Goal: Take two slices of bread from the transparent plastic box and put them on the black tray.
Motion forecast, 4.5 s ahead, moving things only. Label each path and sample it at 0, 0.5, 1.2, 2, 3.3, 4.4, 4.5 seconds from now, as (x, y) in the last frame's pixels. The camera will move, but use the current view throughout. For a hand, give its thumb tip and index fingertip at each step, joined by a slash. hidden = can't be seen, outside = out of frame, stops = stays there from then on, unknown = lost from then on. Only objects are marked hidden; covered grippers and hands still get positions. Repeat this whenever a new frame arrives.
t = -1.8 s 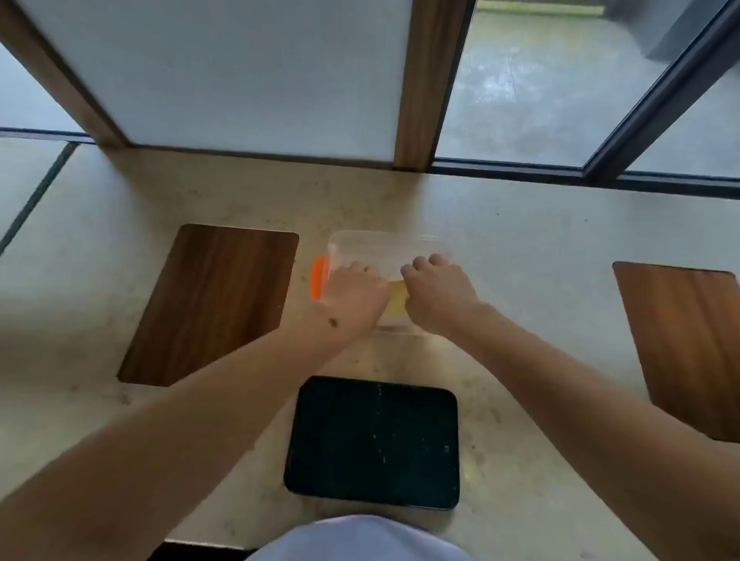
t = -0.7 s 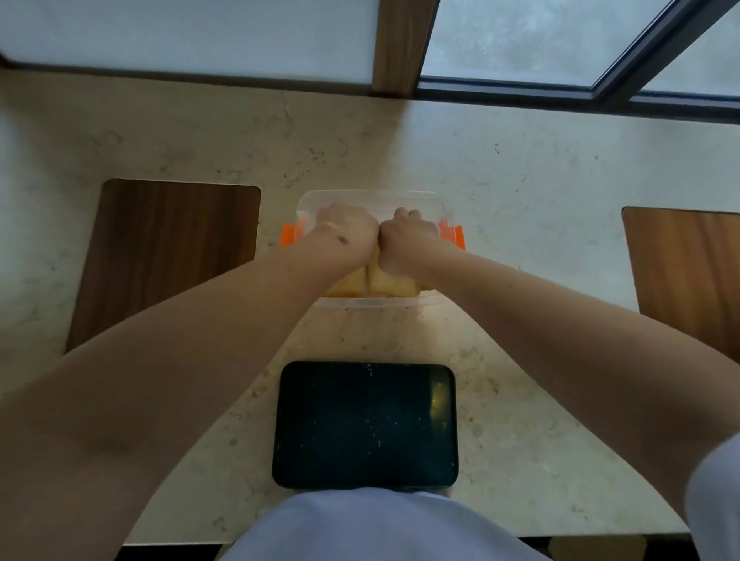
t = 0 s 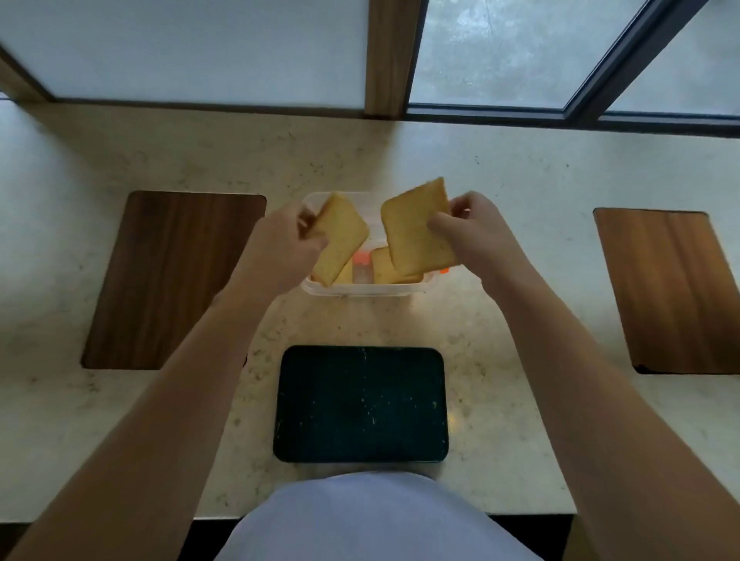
slice of bread: (417, 228) (415, 419) (411, 387) (414, 382) (413, 369) stops
slice of bread: (336, 238) (301, 422) (312, 381) (310, 387) (328, 386) (417, 405) (417, 406)
left hand: (328, 233)/(323, 217) (298, 434)/(287, 408) (311, 389)/(309, 388) (316, 404)/(311, 392) (333, 404)/(329, 392) (374, 370)/(383, 361) (370, 372)/(381, 357)
right hand: (432, 218)/(439, 211) (424, 421)/(424, 409) (417, 399)/(419, 387) (417, 398)/(421, 394) (393, 398)/(389, 405) (433, 410)/(426, 397) (432, 410)/(424, 398)

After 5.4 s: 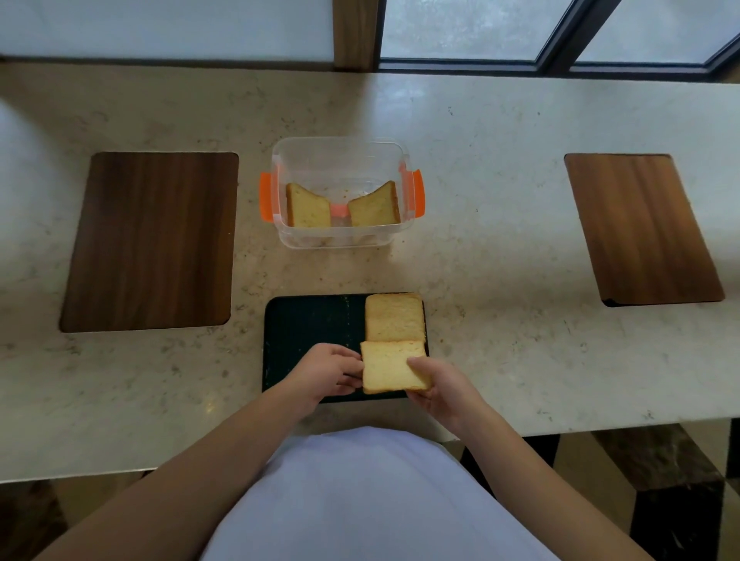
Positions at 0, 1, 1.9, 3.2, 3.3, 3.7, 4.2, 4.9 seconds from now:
left hand: (363, 367)/(362, 361) (371, 385)/(364, 364) (376, 399)/(367, 363) (370, 377)/(364, 349) (371, 375)/(364, 349) (376, 334)/(365, 341) (380, 336)/(367, 335) (385, 336)/(365, 333)
right hand: (407, 362)/(406, 361) (431, 375)/(423, 358) (426, 397)/(430, 374) (430, 361)/(427, 346) (429, 361)/(426, 348) (424, 331)/(428, 337) (418, 330)/(424, 335) (397, 333)/(422, 326)

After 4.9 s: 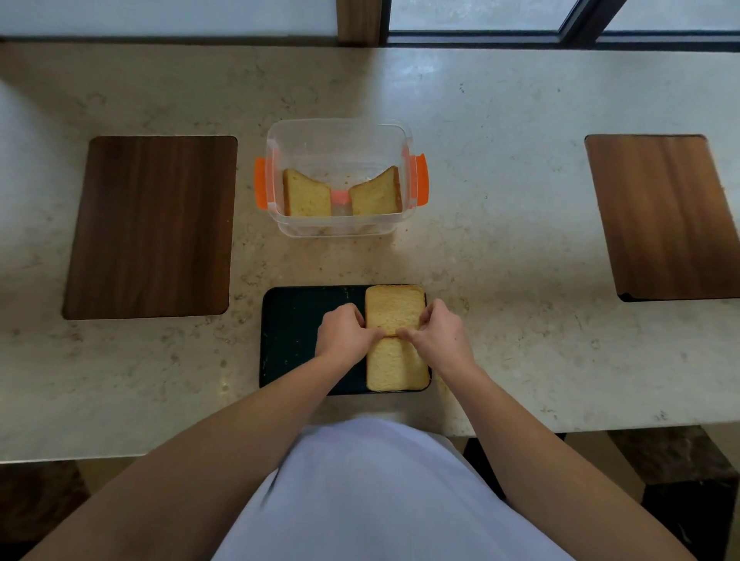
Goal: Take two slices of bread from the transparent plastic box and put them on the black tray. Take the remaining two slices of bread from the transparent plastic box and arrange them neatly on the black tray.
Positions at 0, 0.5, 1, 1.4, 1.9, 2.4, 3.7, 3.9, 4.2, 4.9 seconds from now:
slice of bread: (306, 194) (306, 194) (289, 163) (318, 214) (301, 193) (293, 215) (298, 315) (297, 312) (299, 312) (298, 330)
slice of bread: (376, 193) (376, 193) (372, 202) (374, 207) (367, 186) (399, 220) (367, 359) (367, 360) (369, 355) (382, 345)
left hand: (384, 330)/(364, 326) (344, 217)/(345, 199) (324, 185)/(331, 179) (325, 195)/(321, 191) (310, 158)/(315, 168) (277, 212)/(275, 197) (297, 322)/(288, 319) (297, 319)/(288, 318) (290, 313)/(275, 305) (312, 317)/(315, 305)
right hand: (396, 327)/(422, 320) (383, 207)/(383, 201) (369, 196)/(367, 188) (366, 197)/(368, 191) (364, 160)/(363, 162) (403, 213)/(402, 211) (370, 353)/(376, 341) (371, 355)/(375, 344) (373, 350)/(377, 335) (385, 338)/(388, 327)

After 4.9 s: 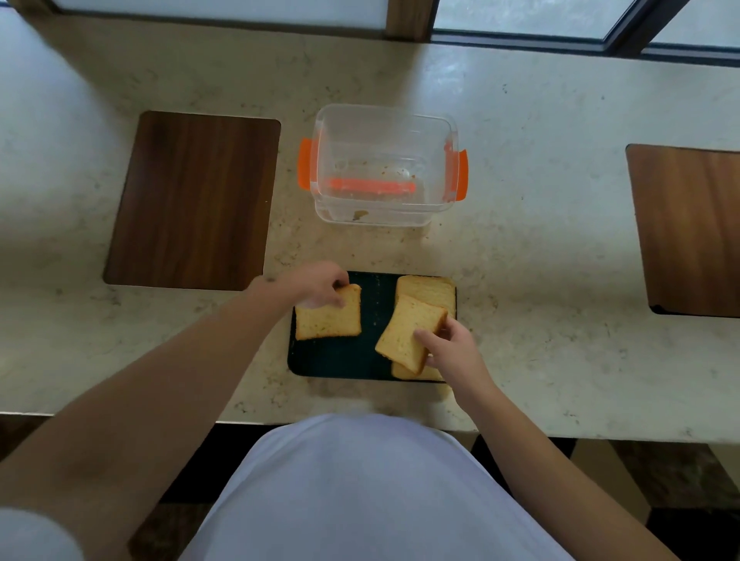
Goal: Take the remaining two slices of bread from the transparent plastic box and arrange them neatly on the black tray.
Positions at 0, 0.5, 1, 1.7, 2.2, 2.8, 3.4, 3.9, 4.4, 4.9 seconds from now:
slice of bread: (328, 312) (334, 302) (330, 297) (331, 293) (330, 295) (333, 304) stops
slice of bread: (412, 333) (410, 328) (408, 326) (403, 331) (402, 336) (403, 339) (377, 324) (342, 353) (331, 352) (333, 354)
left hand: (344, 301)/(347, 289) (341, 324)/(346, 310) (338, 329)/(343, 303) (314, 316)/(321, 291) (313, 317)/(318, 291) (328, 330)/(332, 299) (331, 323)/(344, 328) (316, 352)/(316, 344) (307, 346)/(310, 346) (303, 346)/(301, 339)
right hand: (417, 326)/(420, 315) (416, 323)/(418, 311) (413, 320)/(414, 310) (408, 324)/(411, 312) (408, 331)/(410, 319) (408, 333)/(410, 321) (381, 330)/(384, 317) (370, 356)/(372, 350) (357, 362)/(361, 353) (360, 358)/(363, 351)

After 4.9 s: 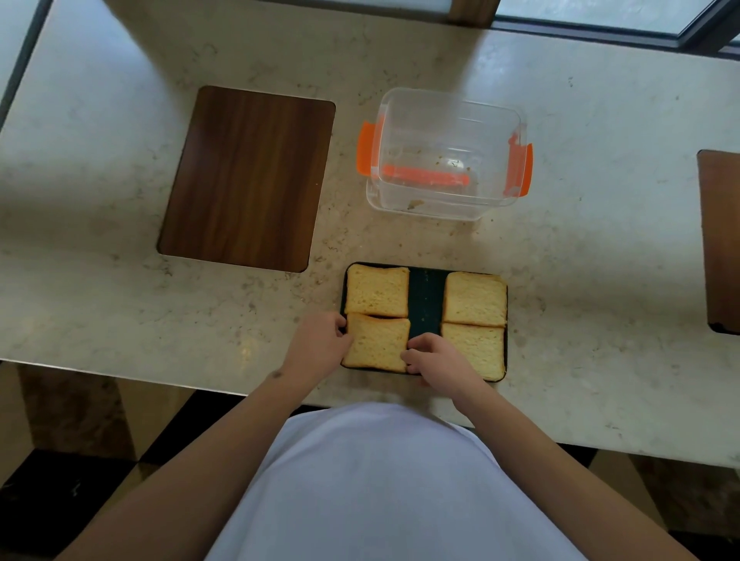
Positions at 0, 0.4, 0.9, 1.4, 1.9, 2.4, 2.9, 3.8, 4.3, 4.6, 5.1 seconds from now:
slice of bread: (377, 290) (377, 290) (377, 290) (377, 290) (378, 292) (381, 292) (391, 292) stops
slice of bread: (376, 342) (375, 344) (373, 344) (375, 345) (375, 345) (375, 345) (375, 345) (375, 343) (377, 343) (381, 343) (393, 344)
left hand: (347, 331)/(345, 325) (354, 325)/(354, 312) (352, 323)/(349, 318) (359, 306)/(356, 288) (349, 302)/(349, 278) (352, 306)/(349, 281) (362, 306)/(359, 280) (356, 333)/(351, 324) (361, 339)/(353, 335) (366, 342)/(358, 336) (378, 343)/(371, 335)
right hand: (404, 349)/(406, 343) (403, 338)/(411, 313) (399, 334)/(404, 315) (407, 317)/(414, 304) (404, 302)/(414, 287) (401, 299)/(412, 289) (412, 299)/(421, 290) (409, 343)/(413, 339) (405, 345)/(407, 353) (403, 346)/(404, 349) (414, 345)/(416, 350)

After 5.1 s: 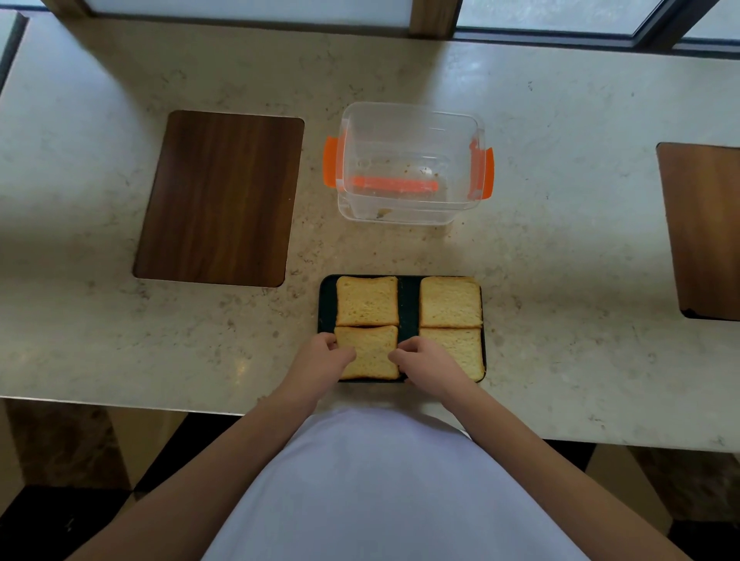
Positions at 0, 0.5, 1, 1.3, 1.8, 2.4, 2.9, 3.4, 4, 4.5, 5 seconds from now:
left hand: (354, 351)/(349, 344) (333, 341)/(348, 331) (335, 338)/(356, 326) (341, 325)/(337, 302) (426, 303)/(410, 278) (429, 308)/(422, 299) (426, 308)/(415, 292) (430, 308)/(416, 295) (422, 305)/(417, 298) (417, 306)/(404, 294) (418, 304)/(406, 291)
right hand: (391, 351)/(395, 356) (392, 326)/(405, 310) (387, 331)/(394, 314) (393, 327)/(403, 307) (461, 317)/(480, 297) (458, 316)/(480, 301) (461, 311)/(477, 301) (462, 307)/(479, 300) (458, 301)/(473, 297) (456, 303)/(467, 297) (457, 305)/(468, 293)

